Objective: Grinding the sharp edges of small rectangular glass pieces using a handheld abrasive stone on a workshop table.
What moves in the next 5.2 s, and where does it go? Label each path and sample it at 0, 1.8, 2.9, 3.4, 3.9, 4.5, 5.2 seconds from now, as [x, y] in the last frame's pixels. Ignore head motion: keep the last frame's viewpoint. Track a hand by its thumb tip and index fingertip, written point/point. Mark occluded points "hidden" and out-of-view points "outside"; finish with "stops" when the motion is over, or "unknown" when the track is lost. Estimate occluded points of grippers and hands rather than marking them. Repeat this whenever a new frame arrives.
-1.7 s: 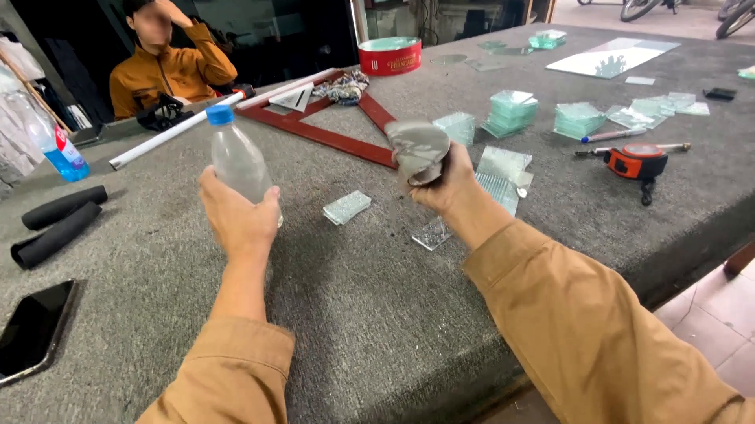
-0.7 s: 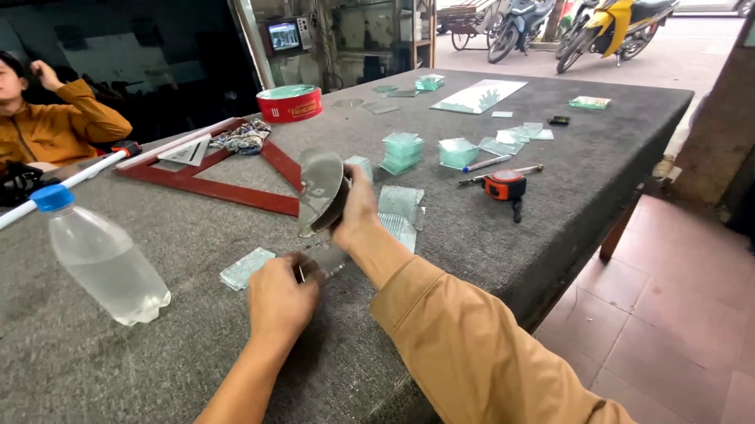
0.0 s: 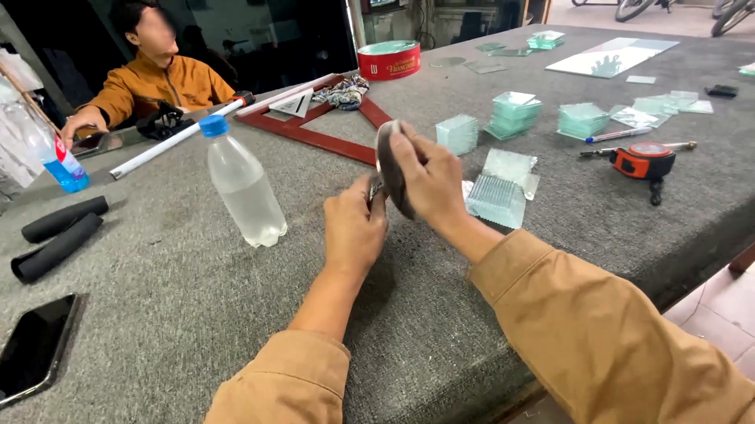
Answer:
round grey abrasive stone: [394, 168] hidden [336, 206] [356, 193] [356, 194] [380, 172] [340, 218]
small rectangular glass piece: [375, 192] hidden hidden [343, 219] [343, 216] [332, 204] [310, 219]
left hand: [378, 195]/[384, 191] [484, 249]/[485, 251] [340, 232]/[338, 242] [346, 219]/[352, 217] [342, 216]/[351, 211] [333, 203]/[343, 191] [315, 211]/[323, 203]
right hand: [391, 138]/[395, 125] [511, 283]/[515, 277] [348, 185]/[343, 158] [363, 177]/[364, 161] [355, 176]/[356, 153] [381, 150]/[379, 127] [346, 204]/[340, 169]

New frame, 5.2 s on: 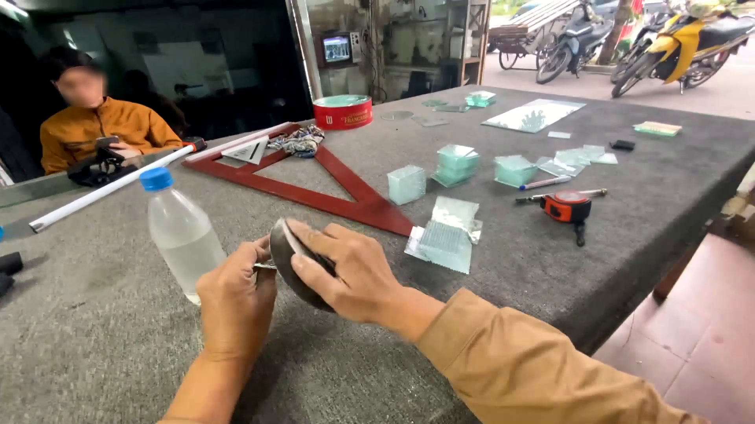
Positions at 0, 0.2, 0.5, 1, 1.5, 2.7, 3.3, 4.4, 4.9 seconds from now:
round grey abrasive stone: [295, 264] [302, 259] [305, 256] [305, 253] [314, 252] [342, 229] [349, 222] [317, 234] [320, 238]
small rectangular glass piece: [264, 266] [271, 266] [275, 262] [271, 264] [278, 253] [293, 249] [301, 288] [302, 262] [303, 267]
left hand: [270, 257]/[278, 248] [269, 262]/[284, 239] [273, 264]/[279, 237] [266, 269]/[264, 261] [276, 253]/[277, 237] [286, 256]/[283, 254] [278, 292]/[300, 281] [304, 257]/[307, 263] [308, 263]/[306, 269]
right hand: [301, 250]/[295, 214] [308, 244]/[300, 212] [307, 241]/[302, 217] [303, 246]/[298, 220] [305, 249]/[304, 222] [332, 200]/[343, 191] [345, 190]/[350, 181] [308, 209]/[319, 192] [314, 205]/[322, 194]

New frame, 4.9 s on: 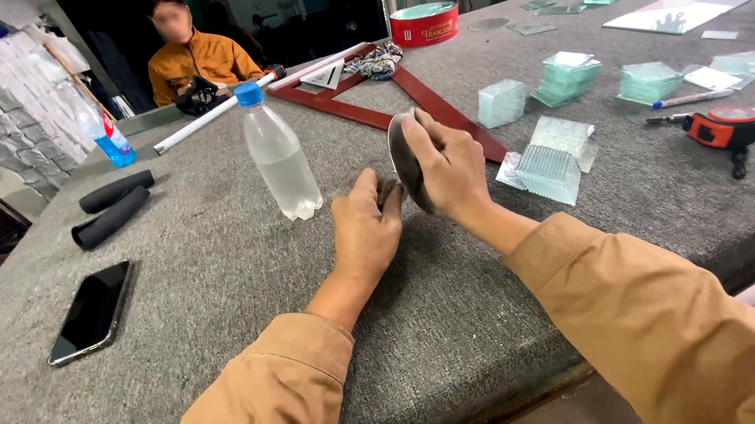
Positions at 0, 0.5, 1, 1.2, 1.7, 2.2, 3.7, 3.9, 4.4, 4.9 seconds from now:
round grey abrasive stone: [407, 161] [411, 169] [408, 166] [408, 168] [402, 175] [397, 176] [421, 154] [416, 157] [397, 166] [393, 158]
small rectangular glass piece: [388, 192] [391, 186] [384, 189] [387, 185] [385, 186] hidden [371, 180] [386, 182] [366, 171] [382, 190]
left hand: [393, 188]/[390, 195] [393, 188]/[390, 194] [391, 185]/[388, 194] [391, 183]/[388, 192] [393, 184]/[390, 191] [391, 198]/[387, 199] [376, 190]/[382, 185] [373, 185]/[383, 171] [368, 180]/[359, 176] [382, 186]/[385, 184]
right hand: [404, 123]/[410, 114] [408, 124]/[410, 129] [409, 123]/[414, 120] [404, 128]/[406, 130] [403, 133]/[406, 138] [410, 136]/[406, 121] [409, 120]/[419, 106] [402, 130]/[414, 108] [389, 164]/[395, 119] [384, 165]/[393, 125]

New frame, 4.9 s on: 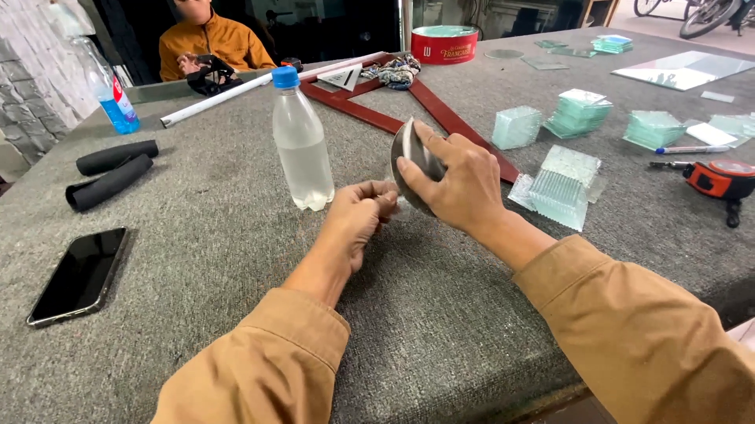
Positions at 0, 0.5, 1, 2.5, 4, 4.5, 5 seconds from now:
round grey abrasive stone: [412, 165] [408, 193] [417, 173] [425, 170] [422, 190] [428, 186] [429, 178]
small rectangular glass piece: [394, 196] [385, 193] [396, 194] [408, 201] [422, 224] stops
left hand: [395, 192]/[398, 190] [393, 193]/[398, 194] [395, 193]/[400, 194] [411, 199]/[414, 200] [423, 217]/[422, 214] stops
right hand: [403, 170]/[415, 133] [402, 181]/[417, 152] [401, 151]/[417, 137] [411, 149]/[430, 134] [409, 155]/[430, 143] [414, 149]/[434, 142] [417, 147]/[435, 142]

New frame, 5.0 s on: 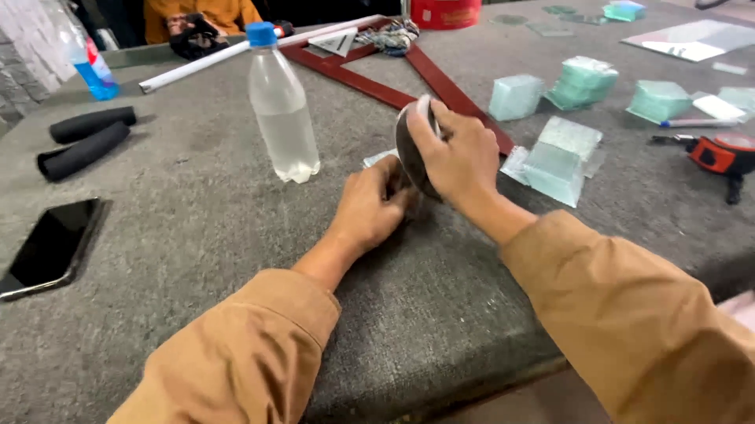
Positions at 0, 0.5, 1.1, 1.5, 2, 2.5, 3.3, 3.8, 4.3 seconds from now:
round grey abrasive stone: [415, 147] [419, 141] [425, 139] [441, 128] [423, 140] [390, 161] [397, 155] [396, 142] [377, 170]
small rectangular glass piece: [409, 198] [387, 203] [392, 199] [378, 192] [375, 164] [380, 196] [389, 194] [382, 184] [376, 178]
left hand: [404, 194]/[403, 189] [392, 207]/[382, 203] [393, 205]/[388, 204] [394, 195]/[376, 207] [376, 178]/[364, 156] [387, 186]/[392, 183] [392, 192]/[393, 194] [382, 193]/[384, 195] [380, 195]/[381, 197]
right hand: [402, 112]/[422, 108] [427, 118]/[423, 114] [438, 104]/[434, 109] [456, 87]/[450, 87] [414, 105]/[432, 92] [383, 133]/[404, 112] [383, 117]/[407, 103] [378, 129]/[400, 110] [377, 134]/[397, 113]

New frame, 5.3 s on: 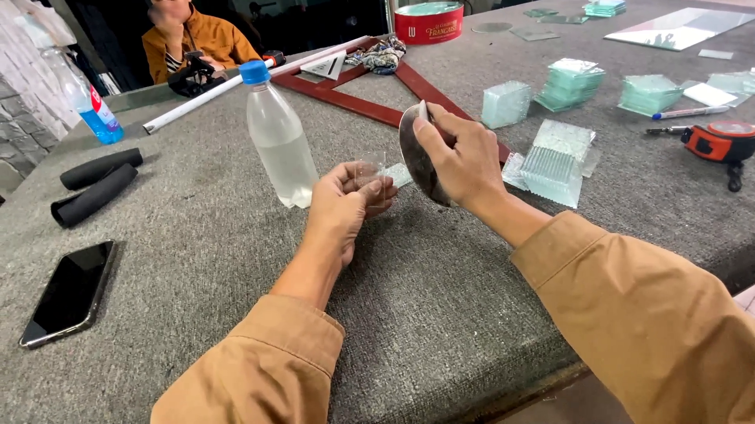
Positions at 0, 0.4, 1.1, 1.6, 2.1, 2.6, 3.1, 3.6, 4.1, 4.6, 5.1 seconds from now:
round grey abrasive stone: [419, 154] [405, 154] [408, 163] [410, 156] [436, 148] [410, 190] [412, 192] [424, 155] [460, 121] [486, 112] [540, 62]
small rectangular glass piece: [372, 184] [396, 197] [400, 196] [399, 185] [405, 200] [369, 179] [380, 181] [409, 163] [394, 174] [408, 169] [408, 169]
left hand: [383, 186]/[373, 173] [399, 196]/[405, 185] [397, 204]/[399, 196] [398, 203]/[404, 188] [415, 201]/[416, 193] [364, 169]/[374, 172] [373, 175]/[381, 181] [393, 164]/[394, 170] [383, 163]/[384, 156] [402, 186]/[382, 142] [436, 165]/[415, 141]
right hand: [409, 121]/[421, 103] [389, 134]/[408, 114] [396, 133]/[408, 130] [404, 125]/[418, 124] [434, 102]/[447, 102] [391, 153]/[386, 162] [398, 150]/[392, 158] [414, 109]/[418, 111] [480, 64]/[473, 78] [508, 69]/[482, 97] [588, 22]/[521, 35]

